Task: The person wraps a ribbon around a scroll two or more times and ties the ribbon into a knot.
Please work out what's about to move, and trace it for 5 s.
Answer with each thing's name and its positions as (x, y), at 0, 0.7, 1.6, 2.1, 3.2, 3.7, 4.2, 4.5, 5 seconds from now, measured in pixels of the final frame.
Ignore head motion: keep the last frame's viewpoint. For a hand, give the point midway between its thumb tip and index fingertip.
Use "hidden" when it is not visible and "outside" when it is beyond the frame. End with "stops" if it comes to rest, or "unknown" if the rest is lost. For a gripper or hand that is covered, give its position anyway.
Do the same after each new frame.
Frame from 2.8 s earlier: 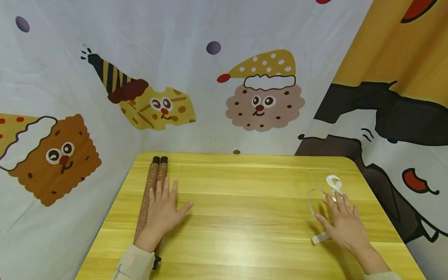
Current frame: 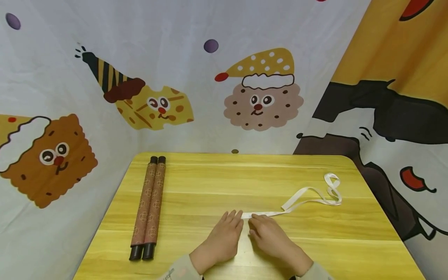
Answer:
white satin ribbon: (302, 201) (294, 204) (282, 210) (273, 209) stops
left hand: (242, 232) (234, 229) (212, 220) (197, 215) (181, 217) (180, 218) (179, 215) (176, 215) (173, 191)
right hand: (251, 228) (257, 227) (284, 224) unknown

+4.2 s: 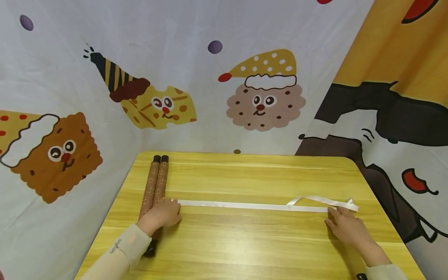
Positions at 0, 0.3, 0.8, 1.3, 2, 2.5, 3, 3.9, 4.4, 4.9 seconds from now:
brown rolled scroll with black ends: (153, 201) (153, 201) (153, 201) (153, 201) (154, 202) (154, 201) (154, 201) (158, 198) (172, 194) (190, 195)
left hand: (181, 213) (178, 213) (175, 189) (163, 181) (156, 197) (157, 203) (158, 204) (162, 203) (174, 198) (193, 197)

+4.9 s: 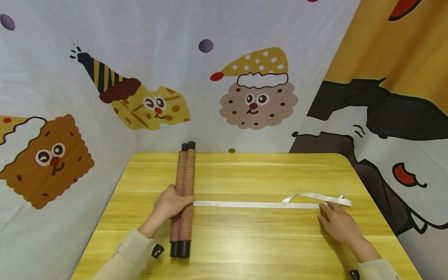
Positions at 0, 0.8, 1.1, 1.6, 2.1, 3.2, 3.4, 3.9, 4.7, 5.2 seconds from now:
brown rolled scroll with black ends: (185, 196) (206, 201) (217, 204) (233, 211) (239, 214) stops
left hand: (187, 197) (210, 200) (221, 204) (237, 211) (241, 211) (247, 212) (244, 209) (223, 202) (219, 206) (203, 208)

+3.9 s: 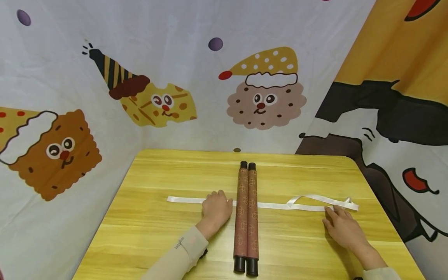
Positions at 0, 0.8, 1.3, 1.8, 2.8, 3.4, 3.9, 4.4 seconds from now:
white satin ribbon: (270, 206) (270, 206) (266, 205) (263, 205) stops
left hand: (228, 201) (224, 205) (208, 207) (192, 200) (164, 193) (163, 193) (163, 195) (174, 190)
right hand: (326, 215) (327, 215) (327, 215) (327, 215) (328, 215) (338, 219) (345, 214) (327, 211)

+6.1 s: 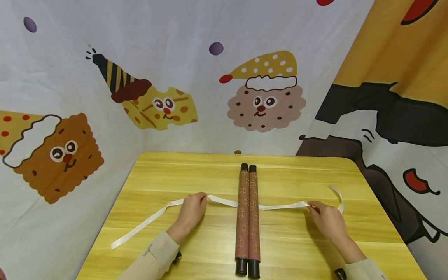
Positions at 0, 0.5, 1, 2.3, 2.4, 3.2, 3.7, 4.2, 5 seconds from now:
white satin ribbon: (261, 208) (261, 208) (261, 208) (247, 194) (247, 194) (248, 197) (247, 196) (248, 195) (256, 201)
left hand: (208, 198) (216, 190) (229, 187) (252, 199) (251, 199) (248, 200) stops
right hand: (310, 207) (304, 198) (283, 192) (253, 190) (255, 190) (253, 197) (253, 198) (254, 194) (266, 205)

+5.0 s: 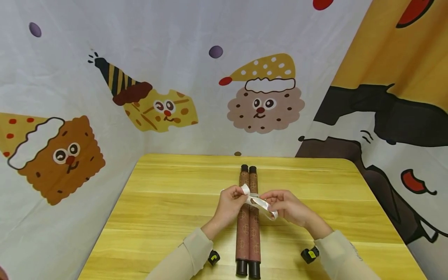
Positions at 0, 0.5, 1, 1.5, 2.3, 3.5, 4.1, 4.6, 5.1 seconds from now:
white satin ribbon: (255, 201) (262, 202) (264, 198) (257, 199) (249, 194) (250, 193) (251, 193) (252, 198) (253, 199)
left hand: (248, 197) (246, 196) (248, 195) (250, 196) (250, 197) (250, 200) (250, 204) (253, 204) (259, 205)
right hand: (266, 206) (286, 217) (304, 201) (272, 196) (252, 199) (253, 197) stops

